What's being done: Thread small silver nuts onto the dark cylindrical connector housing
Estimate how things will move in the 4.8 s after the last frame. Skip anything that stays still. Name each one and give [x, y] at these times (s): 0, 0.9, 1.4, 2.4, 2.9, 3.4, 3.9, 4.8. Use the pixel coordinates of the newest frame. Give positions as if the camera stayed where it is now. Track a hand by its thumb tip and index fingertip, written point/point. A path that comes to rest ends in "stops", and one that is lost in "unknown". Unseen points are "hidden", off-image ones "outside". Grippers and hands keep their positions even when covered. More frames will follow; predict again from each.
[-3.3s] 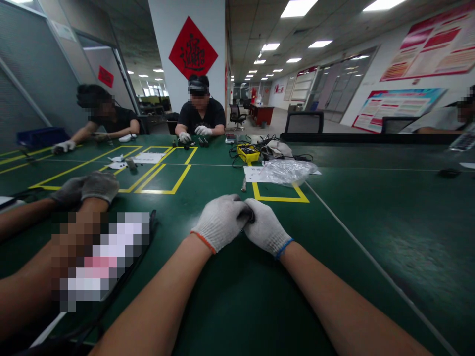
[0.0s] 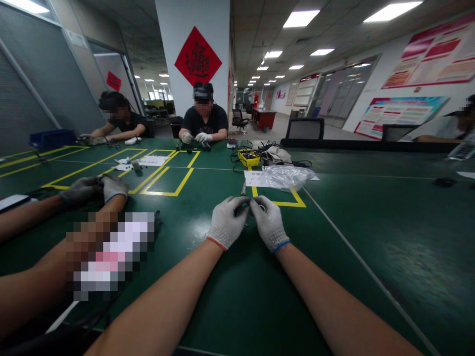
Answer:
right hand: [249, 200]/[248, 205] [249, 201]/[248, 210] [249, 201]/[249, 211] [248, 200]/[250, 211] [247, 201]/[247, 210] [248, 201]/[244, 207] [255, 210]/[250, 192] [248, 213]/[245, 188]

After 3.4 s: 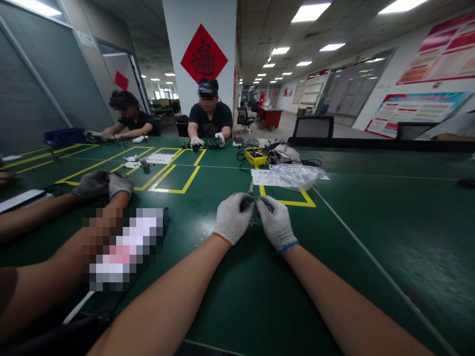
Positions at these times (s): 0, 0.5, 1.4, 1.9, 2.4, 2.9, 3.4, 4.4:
dark cylindrical connector housing: [266, 206] [265, 201] [262, 205] [260, 209] [257, 210] [256, 211] [256, 209] [261, 204]
left hand: [250, 203]/[252, 202] [252, 204]/[253, 202] [257, 209]/[259, 207] [257, 209]/[257, 211] [258, 210]/[249, 206] [257, 210]/[248, 209] [257, 209]/[250, 210] [251, 216]/[249, 214]
right hand: [256, 199]/[251, 205] [263, 208]/[258, 190] [255, 212]/[253, 186] [253, 213]/[250, 186] [253, 216]/[247, 187] [252, 218]/[245, 188] [252, 216]/[245, 190] [259, 214]/[254, 197]

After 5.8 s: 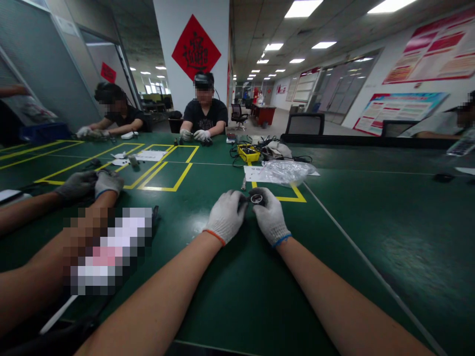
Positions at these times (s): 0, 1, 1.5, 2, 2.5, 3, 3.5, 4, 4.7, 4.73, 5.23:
left hand: [243, 204]/[244, 202] [243, 197]/[247, 194] [238, 194]/[241, 190] [238, 195]/[242, 193] [241, 197]/[245, 196] [243, 197]/[247, 196] [250, 201]/[252, 201] stops
right hand: [255, 207]/[249, 195] [246, 203]/[245, 186] [249, 200]/[248, 190] [242, 203]/[241, 191] [244, 202]/[244, 191] [246, 202]/[245, 198] [244, 206]/[243, 202] stops

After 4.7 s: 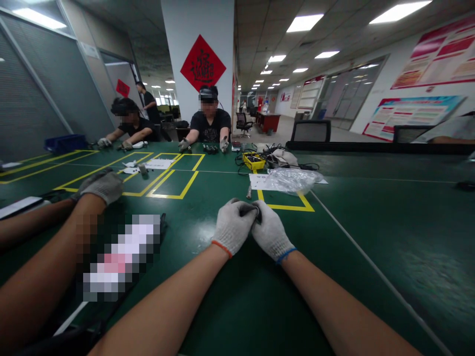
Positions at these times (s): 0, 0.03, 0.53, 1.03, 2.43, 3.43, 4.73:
left hand: [252, 211]/[255, 213] [252, 211]/[255, 213] [253, 209]/[258, 211] [256, 212]/[260, 205] [260, 216]/[261, 206] stops
right hand: [250, 217]/[247, 212] [250, 217]/[247, 212] [250, 215]/[248, 210] [255, 210]/[255, 212] [254, 209]/[258, 209] [256, 210]/[256, 207] [257, 208]/[251, 204]

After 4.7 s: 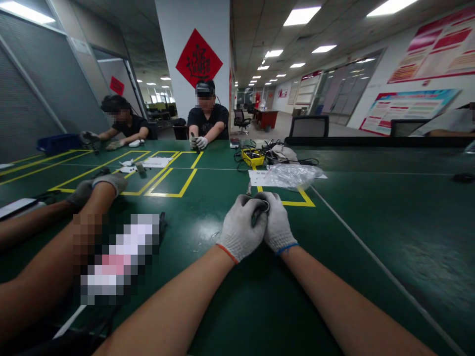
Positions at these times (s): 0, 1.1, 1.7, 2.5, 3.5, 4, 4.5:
dark cylindrical connector housing: [263, 207] [262, 206] [262, 206] [263, 206] [259, 199] [274, 200] [275, 198]
left hand: [262, 214]/[265, 207] [259, 215]/[261, 208] [260, 216]/[261, 210] [259, 216]/[263, 209] [252, 210]/[256, 195] [223, 203]/[225, 200] [222, 209]/[221, 206]
right hand: [258, 204]/[252, 201] [259, 206]/[252, 196] [258, 206]/[252, 196] [259, 205]/[253, 197] [258, 198]/[253, 193] [265, 197]/[272, 187] [267, 198]/[269, 190]

